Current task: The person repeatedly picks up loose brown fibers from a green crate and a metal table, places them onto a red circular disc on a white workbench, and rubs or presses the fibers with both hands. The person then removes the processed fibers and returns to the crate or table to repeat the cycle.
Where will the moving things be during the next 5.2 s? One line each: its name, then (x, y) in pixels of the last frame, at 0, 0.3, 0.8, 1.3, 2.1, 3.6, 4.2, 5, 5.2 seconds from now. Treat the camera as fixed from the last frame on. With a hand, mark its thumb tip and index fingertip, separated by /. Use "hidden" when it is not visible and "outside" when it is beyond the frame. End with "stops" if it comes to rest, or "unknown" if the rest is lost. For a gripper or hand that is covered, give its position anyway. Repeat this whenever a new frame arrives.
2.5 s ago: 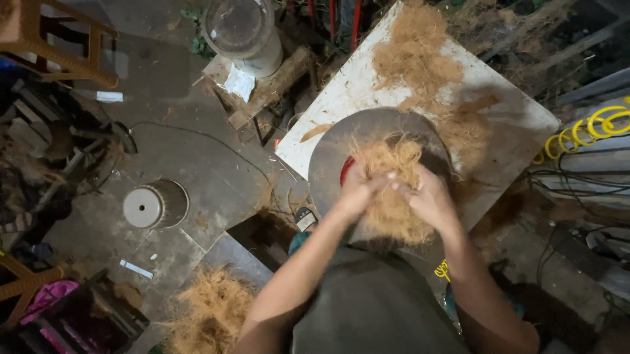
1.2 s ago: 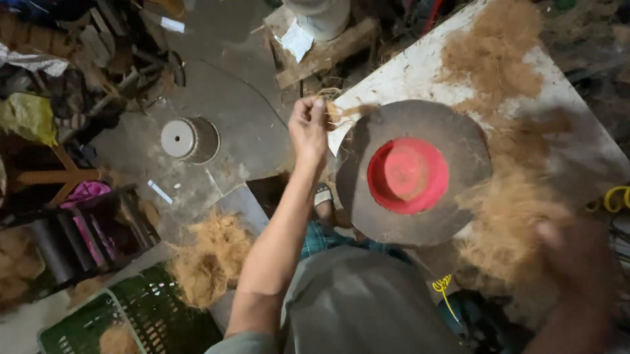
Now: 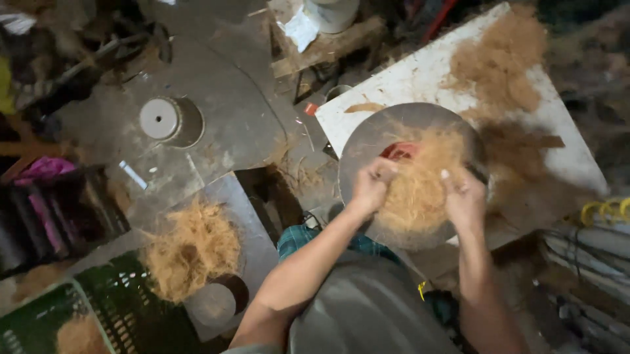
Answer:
large clump of brown coconut fiber: (420, 183) (418, 189) (418, 193) (423, 200) (425, 189) (459, 167) (475, 152) (359, 171) (297, 203)
left hand: (399, 171)/(399, 171) (394, 154)/(385, 140) (420, 183)/(412, 184) (421, 178)/(420, 182) (438, 177)/(428, 150) (445, 181)/(419, 132) (414, 153)/(405, 104) (341, 214)/(335, 158) (279, 218)/(272, 190)
right hand: (442, 173)/(442, 171) (462, 181)/(457, 181) (444, 181)/(459, 173) (430, 182)/(443, 174) (426, 199)/(445, 164) (466, 174)/(482, 169) (485, 154)/(494, 136) (382, 161)/(369, 170) (315, 199)/(311, 179)

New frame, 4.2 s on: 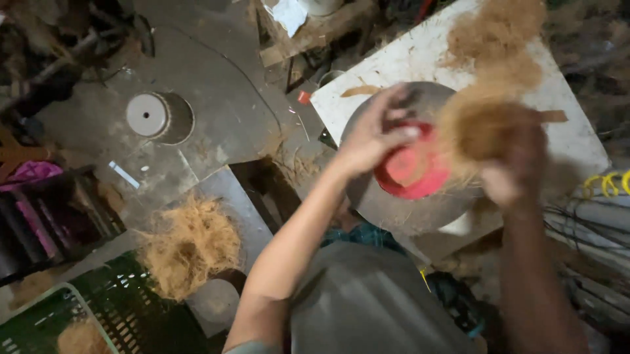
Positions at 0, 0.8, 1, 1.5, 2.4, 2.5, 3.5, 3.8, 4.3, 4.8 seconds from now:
large clump of brown coconut fiber: (482, 130) (361, 156) (297, 193) (135, 337) hidden hidden hidden hidden hidden hidden
left hand: (420, 133)/(408, 81) (345, 202)/(335, 144) (280, 209)/(271, 181) (146, 336)/(136, 334) (215, 290)/(216, 287) (175, 301)/(175, 295) outside outside (180, 266)/(180, 261) (192, 252)/(196, 250)
right hand: (493, 131)/(503, 112) (383, 145)/(370, 155) (316, 188)/(311, 167) (283, 225)/(281, 214) (60, 277)/(53, 275) (130, 251)/(128, 232) (188, 263)/(199, 252) (173, 271)/(160, 260) (201, 259)/(191, 257) (204, 260)/(187, 255)

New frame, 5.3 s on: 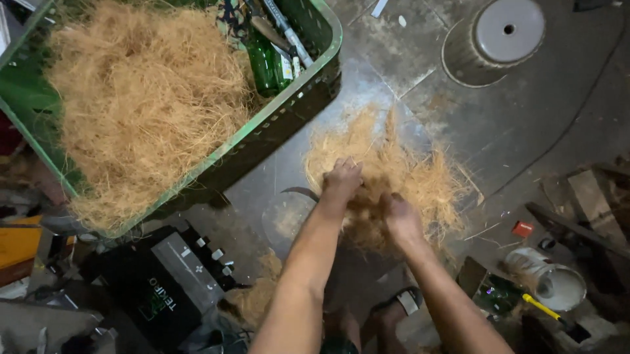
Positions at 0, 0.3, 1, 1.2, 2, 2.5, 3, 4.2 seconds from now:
small tuft of brown coconut fiber: hidden hidden (501, 305) outside outside outside outside outside
left hand: (360, 179)/(362, 165) (359, 181)/(361, 163) (356, 177)/(360, 158) (379, 204)/(375, 176) outside outside outside outside
right hand: (383, 213)/(380, 196) (369, 218)/(378, 208) (522, 332)/(511, 321) outside outside outside outside outside

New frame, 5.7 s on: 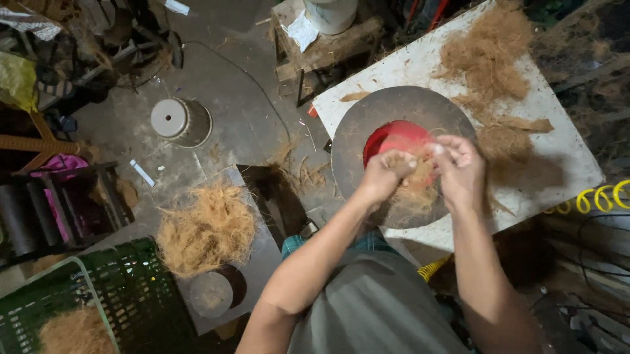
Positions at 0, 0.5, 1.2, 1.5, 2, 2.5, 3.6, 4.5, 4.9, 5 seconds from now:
small tuft of brown coconut fiber: (417, 185) (410, 181) (395, 214) (376, 214) (374, 187) (411, 149) (407, 151) (390, 148) (359, 160) (302, 183)
left hand: (415, 166)/(413, 157) (408, 161)/(402, 143) (396, 215)/(395, 217) (376, 213)/(371, 214) (355, 166)/(352, 161) (402, 157)/(397, 136) (382, 146)/(376, 136) (395, 145)/(393, 146) (346, 169)/(337, 140) (301, 183)/(286, 169)
right hand: (440, 148)/(445, 140) (426, 165)/(425, 162) (548, 118)/(545, 119) (415, 162)/(403, 138) (383, 169)/(383, 164) (426, 149)/(432, 140) (432, 138)/(440, 132) (395, 158)/(394, 150) (420, 147)/(422, 127) (390, 155)/(385, 136)

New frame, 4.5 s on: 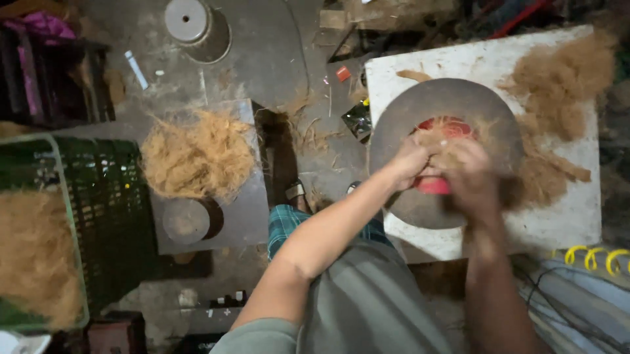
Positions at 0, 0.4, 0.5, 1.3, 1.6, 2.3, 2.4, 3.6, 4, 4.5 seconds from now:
small tuft of brown coconut fiber: (445, 146) (406, 146) (337, 148) hidden hidden hidden hidden hidden hidden hidden
stringy tuft of brown coconut fiber: hidden hidden hidden hidden hidden hidden hidden (107, 150) (165, 85) (325, 111)
left hand: (449, 143)/(445, 144) (388, 150)/(391, 117) (336, 148)/(326, 127) (8, 303)/outside (36, 298)/(26, 304) (14, 311)/outside (104, 241)/(74, 248) (113, 209)/(98, 196) (131, 192)/(104, 190) (339, 125)/(335, 117)
right hand: (452, 158)/(451, 149) (471, 155)/(484, 135) (440, 152)/(446, 131) (224, 193)/(230, 188) (195, 177)/(201, 164) (172, 168)/(166, 155) (177, 170)/(177, 167) (111, 140)/(110, 137) (174, 89)/(178, 76) (334, 125)/(342, 116)

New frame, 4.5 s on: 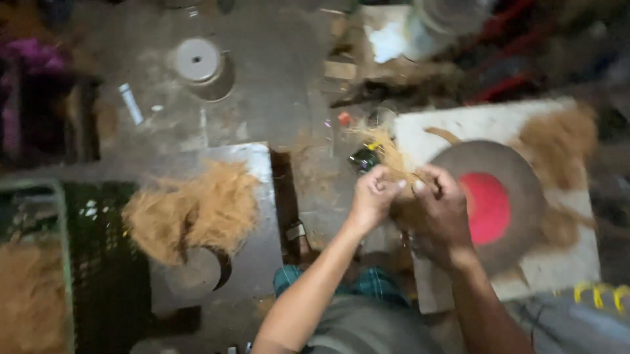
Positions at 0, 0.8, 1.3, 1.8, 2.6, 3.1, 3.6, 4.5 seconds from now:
stringy tuft of brown coconut fiber: (396, 167) (481, 226) (444, 249) (435, 260) (341, 278) (369, 227) (485, 228) (502, 234)
left hand: (408, 180)/(401, 172) (507, 245)/(493, 183) (460, 230)/(461, 223) (468, 243)/(457, 243) (330, 248)/(334, 249) (366, 239)/(358, 204) (502, 244)/(494, 203) (494, 214)/(493, 217)
right hand: (413, 182)/(415, 173) (489, 212)/(488, 205) (476, 197)/(476, 195) (462, 191)/(464, 193) (525, 172)/(537, 175) (391, 233)/(387, 212) (497, 226)/(491, 223) (537, 229)/(523, 225)

